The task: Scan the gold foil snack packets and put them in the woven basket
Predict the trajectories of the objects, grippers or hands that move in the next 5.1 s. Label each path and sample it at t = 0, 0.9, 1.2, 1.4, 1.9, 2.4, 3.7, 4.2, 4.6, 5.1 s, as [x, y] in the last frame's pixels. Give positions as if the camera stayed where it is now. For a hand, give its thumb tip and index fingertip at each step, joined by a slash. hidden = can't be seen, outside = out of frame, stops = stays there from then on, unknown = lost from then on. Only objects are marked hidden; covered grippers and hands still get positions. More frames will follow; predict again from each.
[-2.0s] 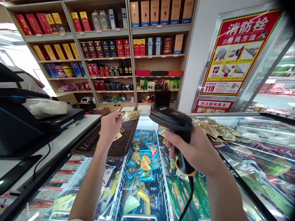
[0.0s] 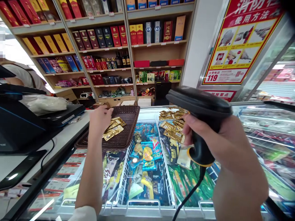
black handheld barcode scanner: [204, 120] [217, 110] [214, 109] [210, 114] [197, 121] [188, 125] [241, 106] [241, 107] [225, 110] [206, 112]
gold foil snack packet: [173, 136] [170, 139] [168, 133] [159, 119] [115, 99] [114, 100] hidden hidden hidden hidden
gold foil snack packet: hidden hidden hidden hidden hidden hidden [171, 128] [167, 138] [161, 138] [140, 118]
right hand: [181, 116]/[186, 128] [197, 101]/[197, 109] [195, 102]/[196, 112] [191, 103]/[194, 117] [177, 115]/[182, 131] [169, 123]/[179, 136] [223, 96]/[222, 104] [220, 94]/[217, 104] [208, 100]/[208, 104] [186, 108]/[193, 118]

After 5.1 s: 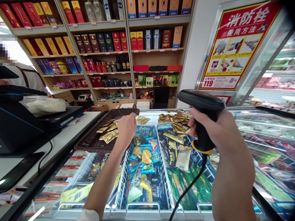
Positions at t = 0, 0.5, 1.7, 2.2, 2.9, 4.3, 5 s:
black handheld barcode scanner: [204, 115] [186, 127] [188, 127] [210, 114] [282, 101] outside [238, 112]
gold foil snack packet: [141, 120] [134, 108] [109, 127] hidden hidden hidden hidden
left hand: [133, 118]/[135, 118] [124, 108]/[126, 107] [103, 125]/[100, 128] [128, 115]/[124, 117] [177, 137]/[177, 137] unknown
right hand: [186, 111]/[192, 120] [170, 124]/[175, 135] [171, 123]/[175, 133] [194, 108]/[196, 116] [273, 93]/[254, 102] [292, 93]/[270, 103] [218, 105]/[217, 122]

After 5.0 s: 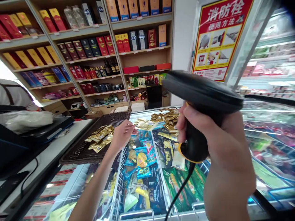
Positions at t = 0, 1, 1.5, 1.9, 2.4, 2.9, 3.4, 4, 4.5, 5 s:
black handheld barcode scanner: [199, 112] [165, 127] [165, 123] [171, 120] [191, 120] [205, 113] [198, 105] [178, 108] [157, 120] [153, 126]
gold foil snack packet: [144, 125] [104, 107] [101, 110] [113, 131] stops
gold foil snack packet: hidden hidden hidden hidden hidden [176, 131] [173, 132] [114, 122] [110, 114] [110, 112]
left hand: [138, 125]/[134, 128] [94, 115]/[89, 121] [94, 115]/[88, 120] unknown
right hand: [178, 106]/[183, 124] [146, 126]/[157, 139] [146, 124]/[157, 138] [153, 122]/[160, 133] [171, 117]/[183, 132] [185, 112]/[194, 122] [179, 107]/[183, 108] [163, 107]/[167, 113] [143, 120]/[149, 130] [139, 127]/[145, 136]

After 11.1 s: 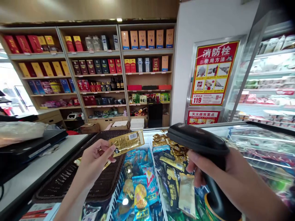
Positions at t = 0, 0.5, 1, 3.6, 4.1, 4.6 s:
black handheld barcode scanner: [207, 158] [190, 160] [174, 162] hidden hidden hidden
gold foil snack packet: [127, 142] [113, 139] [111, 139] hidden hidden hidden
gold foil snack packet: hidden hidden hidden [183, 155] [180, 153] [170, 151]
left hand: [120, 147]/[112, 150] [105, 143]/[101, 148] [104, 143]/[98, 149] [184, 154]/[182, 153] [178, 150]/[178, 155] [165, 152]/[167, 153]

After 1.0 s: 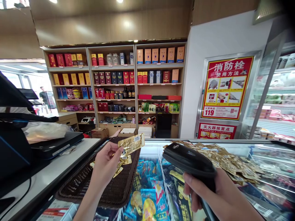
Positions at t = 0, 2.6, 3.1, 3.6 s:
gold foil snack packet: hidden [197, 171] [194, 167] [183, 164]
left hand: [126, 147]/[119, 152] [198, 169]/[195, 168] [192, 164]/[192, 170] [177, 164]/[179, 166]

